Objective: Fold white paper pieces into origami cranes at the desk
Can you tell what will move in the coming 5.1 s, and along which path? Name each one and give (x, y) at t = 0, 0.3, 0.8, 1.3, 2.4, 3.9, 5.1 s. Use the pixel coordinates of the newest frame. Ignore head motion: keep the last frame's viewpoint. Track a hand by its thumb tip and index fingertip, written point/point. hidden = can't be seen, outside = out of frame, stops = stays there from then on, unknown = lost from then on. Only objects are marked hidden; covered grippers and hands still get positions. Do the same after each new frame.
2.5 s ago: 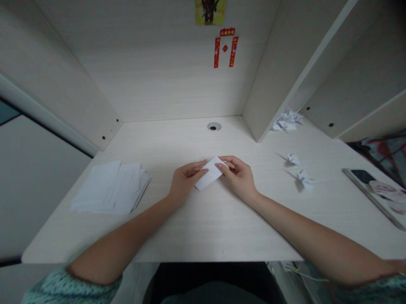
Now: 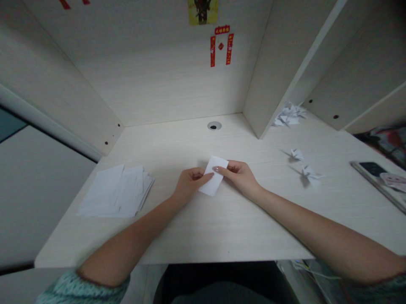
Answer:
left hand: (215, 175)/(207, 183) (215, 175)/(208, 183) (210, 171)/(207, 178) (212, 172)/(205, 180) (212, 173)/(204, 180) (211, 171)/(202, 180) (211, 173)/(210, 175)
right hand: (217, 169)/(215, 172) (218, 168)/(218, 173) (213, 172)/(220, 179) (217, 169)/(219, 171) (222, 161)/(222, 174) (222, 162)/(220, 166) (212, 174)/(218, 180)

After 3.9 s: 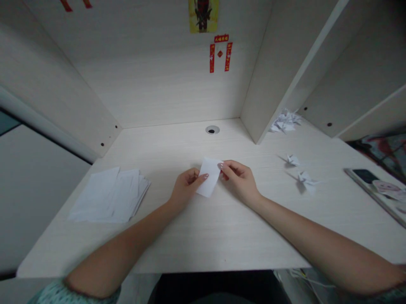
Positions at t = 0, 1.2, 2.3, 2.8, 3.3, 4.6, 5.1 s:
white folded paper sheet: (209, 177) (204, 178) (203, 180) (199, 178) (199, 178) (186, 169) (202, 183)
left hand: (208, 176)/(200, 184) (209, 177)/(208, 179) (207, 175)/(205, 183) (204, 174)/(204, 181) (204, 173)/(204, 180) (190, 162)/(193, 163) (209, 180)/(207, 185)
right hand: (220, 166)/(218, 170) (210, 178)/(216, 185) (207, 180)/(218, 191) (207, 183)/(211, 190) (207, 183)/(217, 193) (211, 186)/(211, 190) (209, 186)/(214, 190)

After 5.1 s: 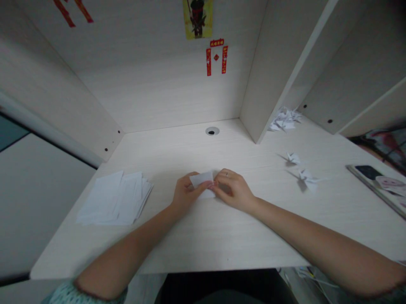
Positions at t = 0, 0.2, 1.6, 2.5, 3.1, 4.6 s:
white folded paper sheet: (203, 184) (201, 182) (215, 178) (205, 170) (205, 165) (211, 175)
left hand: (209, 182)/(207, 186) (206, 177)/(206, 180) (213, 186)/(217, 176) (199, 172)/(205, 178) (199, 171)/(201, 175) (193, 169)/(201, 167)
right hand: (209, 187)/(215, 191) (209, 187)/(214, 192) (206, 195)/(215, 177) (216, 176)/(212, 176) (221, 167)/(221, 171) (223, 168)/(218, 167)

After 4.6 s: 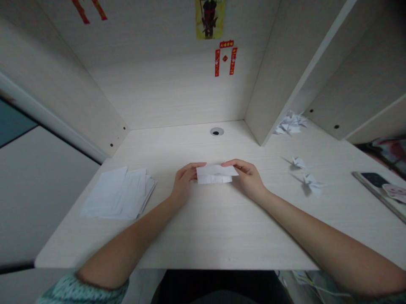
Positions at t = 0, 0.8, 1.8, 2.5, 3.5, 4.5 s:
left hand: (197, 168)/(205, 166) (210, 177)/(210, 175) (206, 174)/(205, 176) (211, 181)/(213, 179) (201, 169)/(203, 168) (200, 169)/(202, 167)
right hand: (227, 168)/(222, 167) (233, 169)/(221, 170) (225, 170)/(223, 172) (221, 179)/(216, 179) (232, 163)/(229, 159) (231, 163)/(230, 161)

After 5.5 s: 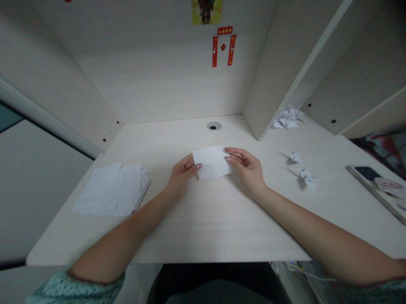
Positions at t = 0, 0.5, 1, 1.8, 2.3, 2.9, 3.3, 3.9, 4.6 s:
white folded paper sheet: (212, 162) (209, 163) (209, 164) (211, 169) (213, 167) (212, 164) (212, 168) (210, 169) (203, 171)
left hand: (202, 165)/(201, 153) (200, 164)/(187, 146) (204, 167)/(201, 157) (202, 167)/(201, 160) (208, 172)/(207, 162) (202, 167)/(203, 163) (203, 168)/(205, 165) (201, 168)/(204, 167) (199, 164)/(200, 161)
right hand: (227, 158)/(227, 152) (222, 161)/(223, 151) (215, 173)/(217, 154) (212, 176)/(214, 161) (212, 178)/(214, 160) (222, 169)/(217, 157) (217, 168)/(216, 166) (212, 174)/(212, 167) (211, 176)/(210, 172)

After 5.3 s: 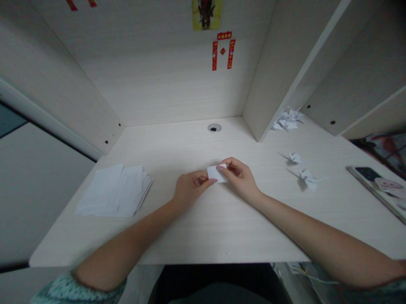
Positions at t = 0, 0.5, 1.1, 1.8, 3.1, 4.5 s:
white folded paper sheet: (217, 173) (215, 173) (217, 172) (216, 172) (210, 165) (211, 168)
left hand: (215, 180)/(211, 183) (215, 179)/(214, 183) (216, 180)/(212, 185) (215, 178)/(210, 185) (211, 172)/(206, 181) (187, 154)/(186, 165)
right hand: (218, 168)/(220, 169) (214, 174)/(213, 177) (217, 170)/(218, 169) (221, 164)/(220, 165) (214, 173)/(216, 176) (211, 178)/(219, 185)

